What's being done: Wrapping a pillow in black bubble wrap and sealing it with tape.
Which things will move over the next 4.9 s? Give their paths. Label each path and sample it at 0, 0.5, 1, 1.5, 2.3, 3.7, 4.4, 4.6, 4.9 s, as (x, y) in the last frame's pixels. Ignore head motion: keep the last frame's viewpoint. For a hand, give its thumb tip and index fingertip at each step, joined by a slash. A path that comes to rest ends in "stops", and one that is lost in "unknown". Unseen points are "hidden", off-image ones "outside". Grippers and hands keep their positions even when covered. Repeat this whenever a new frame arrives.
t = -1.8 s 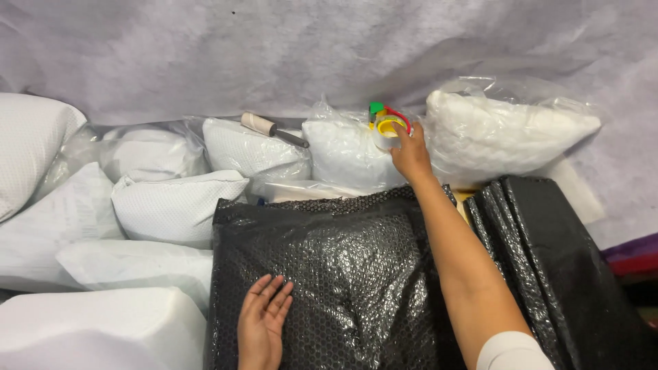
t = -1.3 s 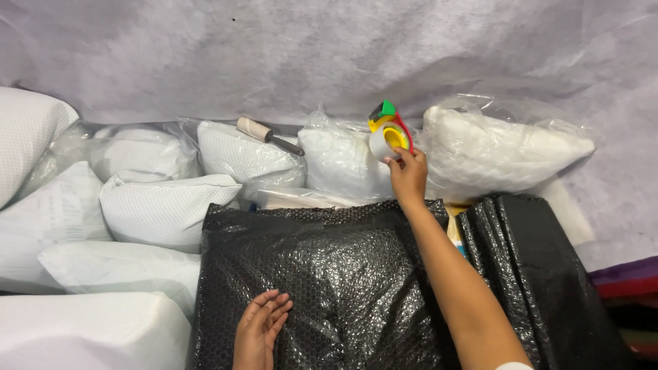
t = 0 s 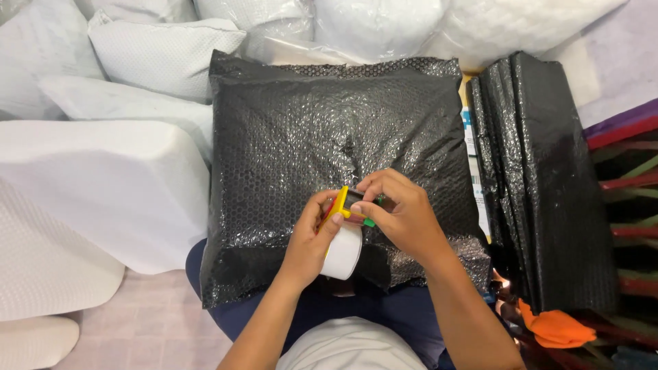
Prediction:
red, yellow and green tape dispenser: (344, 231) (326, 252) (319, 248) (318, 250) (325, 251) (331, 243) (338, 247) (356, 265) (349, 213)
piece of clear tape: hidden hidden hidden hidden hidden hidden hidden (363, 209) (378, 205)
left hand: (342, 214)/(341, 193) (332, 232)/(338, 213) (320, 224)/(328, 212) (317, 217)/(330, 222) (335, 238)/(335, 227) (342, 232)/(326, 219) (349, 231)/(335, 219) (366, 251)/(358, 233) (336, 180)/(343, 177)
right hand: (353, 207)/(363, 204) (343, 214)/(355, 220) (336, 213)/(347, 221) (336, 221)/(346, 228) (351, 213)/(358, 224) (346, 218)/(346, 223) (349, 215)/(350, 221) (367, 197)/(365, 204) (391, 207)/(388, 214)

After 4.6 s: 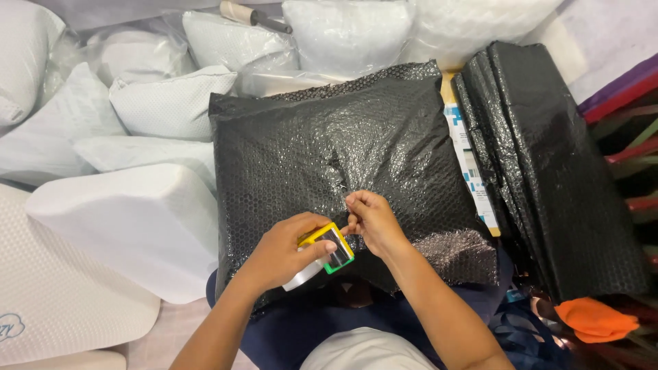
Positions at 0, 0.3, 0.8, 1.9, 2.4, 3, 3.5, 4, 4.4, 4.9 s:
red, yellow and green tape dispenser: (320, 256) (309, 207) (320, 195) outside (353, 13) stops
piece of clear tape: (345, 209) (350, 201) hidden hidden (318, 126) (334, 199) (313, 226) (322, 226) hidden hidden
left hand: (335, 244)/(332, 230) (298, 181)/(312, 179) (279, 172)/(313, 168) (325, 170)/(320, 152) (311, 130)/(299, 109) (328, 193)/(331, 192) (316, 220)/(314, 184) (318, 225)/(319, 223) (301, 195)/(286, 164) (318, 195)/(311, 169)
right hand: (348, 197)/(347, 203) (362, 201)/(361, 209) (339, 223)/(341, 223) outside (323, 121)/(323, 86) (333, 217)/(338, 165) (333, 220)/(319, 231) (322, 227)/(325, 226) (354, 181)/(360, 164) (349, 196)/(353, 168)

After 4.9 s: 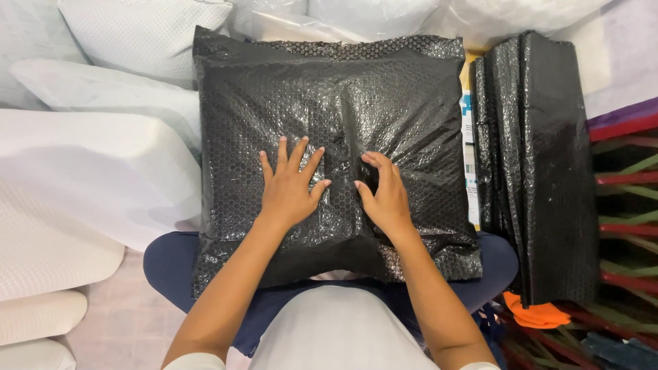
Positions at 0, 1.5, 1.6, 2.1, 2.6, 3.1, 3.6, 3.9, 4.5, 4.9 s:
piece of clear tape: hidden (351, 155) (343, 159) (344, 164) (342, 170) (343, 167) stops
left hand: (326, 182)/(321, 151) (328, 158)/(323, 136) (333, 158)/(328, 137) (342, 165)/(342, 160) (343, 170)/(343, 165) (343, 163)/(344, 166) (345, 156)/(345, 159) (343, 151)/(342, 154) (345, 156)/(345, 158) (303, 125)/(310, 128)
right hand: (359, 186)/(369, 157) (357, 156)/(358, 153) (350, 161)/(351, 158) (344, 172)/(348, 163) (345, 174)/(346, 171) (346, 164)/(345, 170) (350, 159)/(345, 163) (343, 159)/(345, 159) (349, 157)/(345, 162) (346, 164)/(347, 161)

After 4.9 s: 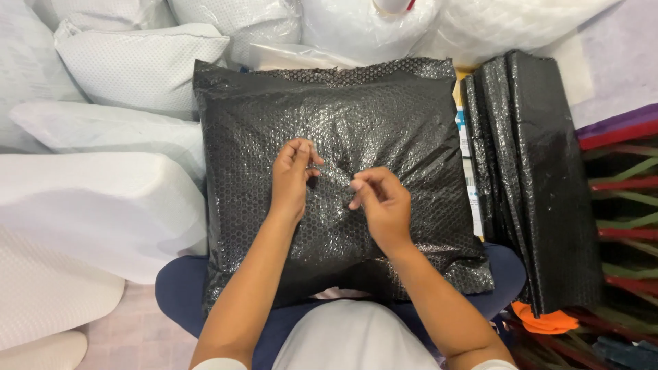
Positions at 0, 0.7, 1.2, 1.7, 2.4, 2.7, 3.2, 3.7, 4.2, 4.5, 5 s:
piece of clear tape: (351, 181) (350, 119) (337, 109) (332, 108) (336, 109) (340, 108) (337, 111) (335, 102) stops
piece of clear tape: (314, 152) hidden hidden hidden hidden hidden hidden hidden (348, 198) (352, 208) (357, 221)
left hand: (306, 144)/(313, 147) (330, 146)/(311, 115) (329, 146)/(309, 111) (326, 145)/(311, 111) (328, 148)/(314, 113) (328, 148)/(314, 114) (328, 152)/(314, 114) (331, 145)/(319, 120) (334, 201)/(352, 191) (343, 208)/(352, 199) (358, 220)/(349, 204)
right hand: (353, 181)/(354, 178) (351, 118)/(355, 111) (340, 106)/(344, 101) (333, 107)/(339, 103) (333, 111)/(349, 101) (339, 108)/(341, 99) (333, 133)/(333, 112) (365, 135)/(363, 118) (350, 204)/(350, 192) (352, 213)/(352, 214) (359, 228)/(361, 226)

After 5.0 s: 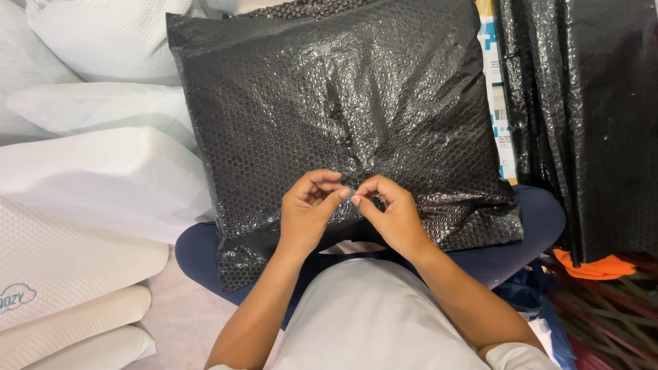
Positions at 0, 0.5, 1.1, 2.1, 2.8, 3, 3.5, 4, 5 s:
piece of clear tape: (350, 193) (384, 176) (370, 178) (357, 196) (359, 188) (358, 189) (356, 196) (364, 194) hidden
left hand: (348, 194)/(338, 176) (320, 185)/(315, 168) (348, 199)/(336, 167) (352, 206)/(345, 170) (354, 206)/(345, 169) (354, 205)/(346, 169) (352, 206)/(348, 168) (357, 216)/(340, 170) (241, 159)/(207, 130)
right hand: (353, 201)/(355, 199) (384, 183)/(391, 180) (372, 182)/(375, 176) (361, 202)/(360, 195) (359, 193)/(367, 184) (358, 193)/(370, 182) (346, 224)/(348, 197) (386, 196)/(388, 172) (380, 155)/(390, 122)

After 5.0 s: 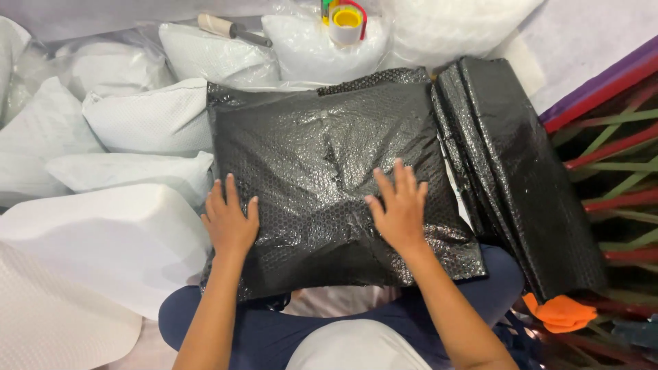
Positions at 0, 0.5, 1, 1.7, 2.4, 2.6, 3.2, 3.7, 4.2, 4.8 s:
red, yellow and green tape dispenser: (344, 21) (344, 21) (344, 21) outside (298, 119) (288, 160) (310, 204) (313, 211) (309, 211) (312, 216)
left hand: (255, 201)/(230, 178) (285, 211)/(280, 188) (289, 190)/(280, 168) (293, 181)/(287, 167) (272, 147)/(258, 128) (275, 164)/(263, 140) (302, 202)/(290, 175) (307, 209)/(295, 181) (303, 203)/(294, 183) (310, 213)/(303, 187)
right hand: (368, 197)/(374, 170) (338, 213)/(336, 191) (335, 199)/(339, 171) (341, 21)/outside (315, 152)/(314, 138) (308, 195)/(306, 175) (304, 183)/(300, 179) (323, 180)/(324, 182) (320, 195)/(319, 173) (320, 182)/(317, 180)

